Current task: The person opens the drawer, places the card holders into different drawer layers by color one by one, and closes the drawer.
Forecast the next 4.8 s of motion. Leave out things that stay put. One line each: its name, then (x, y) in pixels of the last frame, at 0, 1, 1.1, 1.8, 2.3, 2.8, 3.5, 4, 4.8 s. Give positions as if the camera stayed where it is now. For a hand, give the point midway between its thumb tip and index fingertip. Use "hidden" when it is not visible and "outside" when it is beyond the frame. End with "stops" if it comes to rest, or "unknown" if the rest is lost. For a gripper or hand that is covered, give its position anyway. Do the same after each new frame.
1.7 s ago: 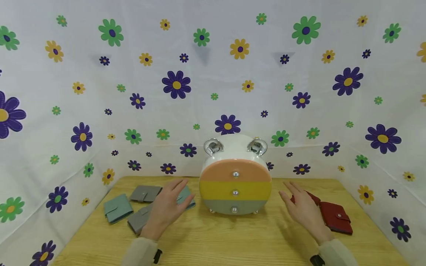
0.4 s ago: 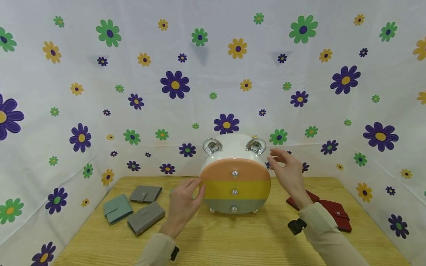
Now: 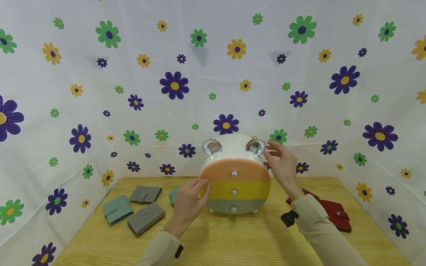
orange drawer: (234, 170) (234, 170) (234, 170) (236, 168) (236, 168) (236, 172) (237, 180) (237, 183) (236, 186)
left hand: (205, 181) (224, 178) (226, 177) (230, 173) (229, 172) (229, 177) (231, 187) (232, 196) (231, 200)

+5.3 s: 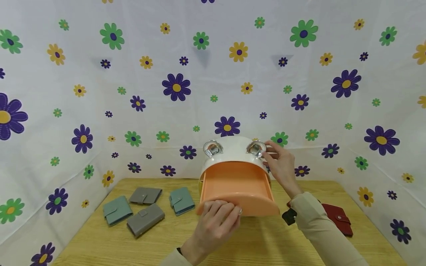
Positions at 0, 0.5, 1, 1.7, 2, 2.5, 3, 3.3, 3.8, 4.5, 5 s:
gray card holder: (145, 220) (145, 220) (145, 220) (145, 220) (145, 220) (145, 220) (145, 220) (149, 219) (149, 219) (151, 215) (155, 207)
left hand: (233, 206) (234, 209) (218, 205) (187, 194) (177, 198) (162, 202) (148, 206) (145, 212) (144, 217) (147, 212) (149, 204)

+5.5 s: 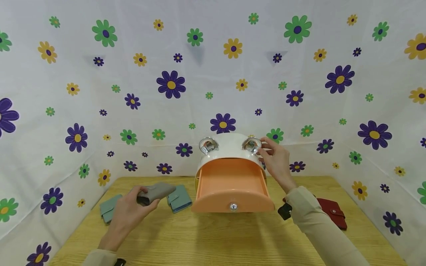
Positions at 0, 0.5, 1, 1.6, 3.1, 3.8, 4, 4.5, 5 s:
gray card holder: (156, 193) (161, 182) (171, 178) (186, 174) (217, 176) (218, 173) (218, 172) (220, 180) (220, 180)
left hand: (150, 193) (153, 184) (161, 182) (174, 179) (208, 172) (211, 173) (212, 174) (209, 167) (198, 168)

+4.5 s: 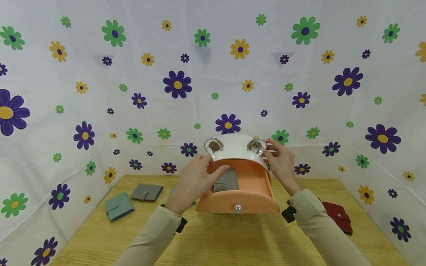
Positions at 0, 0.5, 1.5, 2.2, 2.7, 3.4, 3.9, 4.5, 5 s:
gray card holder: (147, 192) (147, 192) (147, 192) (147, 192) (147, 192) (151, 190) (151, 189) (155, 191) (158, 192)
left hand: (214, 167) (203, 168) (179, 175) (165, 181) (156, 189) (154, 186) (157, 191) (155, 191) (153, 194)

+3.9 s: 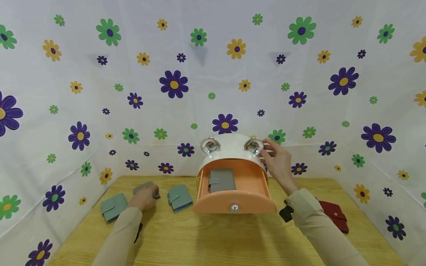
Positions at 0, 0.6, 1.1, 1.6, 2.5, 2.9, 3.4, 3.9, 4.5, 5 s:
gray card holder: (146, 191) (149, 192) (151, 193) (155, 194) (153, 192) (152, 179) (159, 164) (172, 156) (192, 157) (217, 167)
left hand: (154, 192) (152, 192) (150, 194) (150, 196) (149, 191) (149, 177) (155, 166) (164, 160) (181, 162) (202, 171)

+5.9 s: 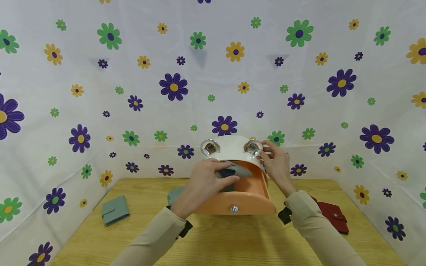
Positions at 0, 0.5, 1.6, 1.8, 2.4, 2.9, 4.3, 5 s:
orange drawer: (235, 193) (235, 193) (235, 193) (235, 193) (235, 193) (235, 193) (234, 191) (234, 184)
left hand: (227, 170) (230, 173) (217, 167) (215, 168) (211, 176) (215, 189) (229, 203) (229, 192)

